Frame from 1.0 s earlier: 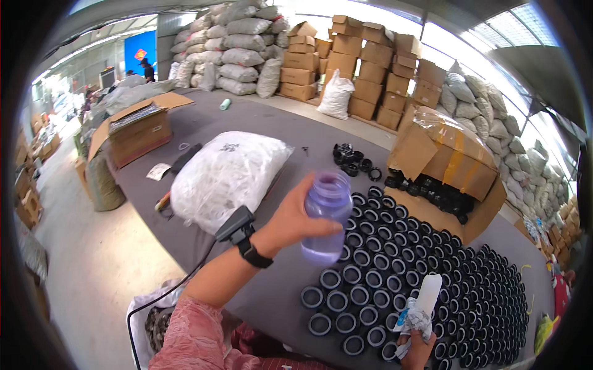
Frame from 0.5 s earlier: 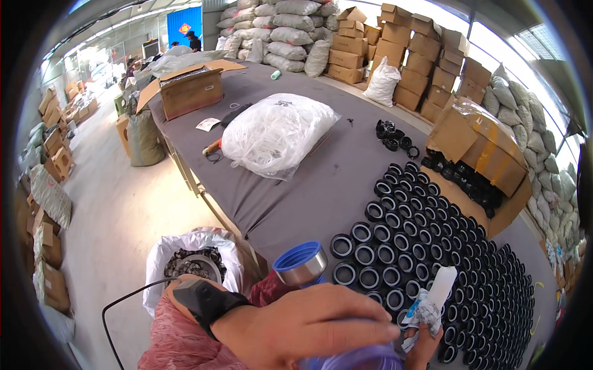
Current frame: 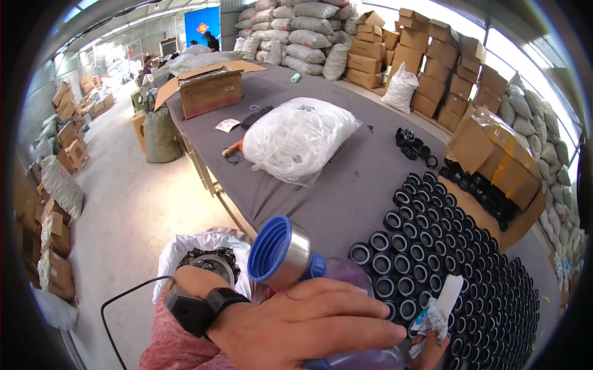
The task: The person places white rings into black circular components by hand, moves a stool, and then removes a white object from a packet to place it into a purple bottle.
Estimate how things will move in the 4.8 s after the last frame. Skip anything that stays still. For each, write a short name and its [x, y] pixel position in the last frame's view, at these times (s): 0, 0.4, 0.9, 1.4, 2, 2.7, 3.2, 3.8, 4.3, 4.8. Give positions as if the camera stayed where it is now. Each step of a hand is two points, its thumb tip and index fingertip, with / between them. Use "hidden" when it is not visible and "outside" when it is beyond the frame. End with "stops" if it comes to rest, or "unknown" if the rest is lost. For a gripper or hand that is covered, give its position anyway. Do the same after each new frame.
purple bottle with attached steel lid: [350, 314] [348, 278] [370, 252] [417, 265] [423, 235] [419, 193] [420, 173] [419, 162] [440, 165] [447, 171]
white ice pop block: [449, 295] [446, 287] [438, 285] [430, 282] [428, 282] stops
crumpled white and blue packet: [431, 322] [431, 312] [430, 312] [423, 309] hidden hidden hidden hidden hidden hidden
left hand: [339, 369]/[383, 325] [373, 341]/outside [400, 350]/outside outside/[499, 349] outside/[510, 333] [423, 344]/[516, 289] [425, 338]/[516, 273] [430, 338]/[528, 265] [437, 361]/[542, 285] [440, 358]/[539, 292]
right hand: [427, 331]/[428, 326] [430, 325]/[430, 320] [426, 319]/[426, 316] [416, 319]/[417, 317] [415, 321]/[415, 317] [415, 319]/[414, 314] [414, 317]/[413, 314] stops

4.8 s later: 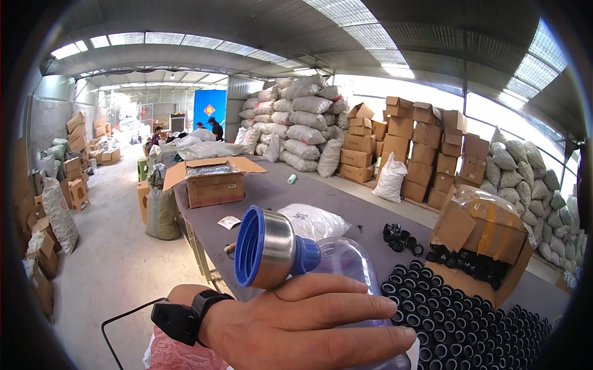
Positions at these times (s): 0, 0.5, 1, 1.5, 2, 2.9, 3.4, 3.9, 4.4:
purple bottle with attached steel lid: [346, 295] [351, 296] [354, 291] [359, 292] [356, 297] [346, 319] [346, 322] [343, 319] [341, 270]
white ice pop block: [413, 352] [413, 352] [412, 351] [413, 351] [411, 353] [417, 318] [371, 306] hidden hidden
crumpled white and blue packet: hidden hidden hidden hidden hidden [433, 343] [403, 302] [384, 277] [495, 341]
left hand: [357, 367]/[400, 338] [361, 368]/[410, 336] [365, 365]/[414, 331] [370, 367]/[419, 333] [364, 368]/[411, 338] [345, 342]/[359, 300] [347, 338]/[359, 304] [347, 334]/[355, 301] [350, 272]/[349, 250]
right hand: outside outside outside outside outside [438, 347]/[436, 340] [417, 299]/[419, 293] [395, 273]/[401, 267] [503, 344]/[501, 344]

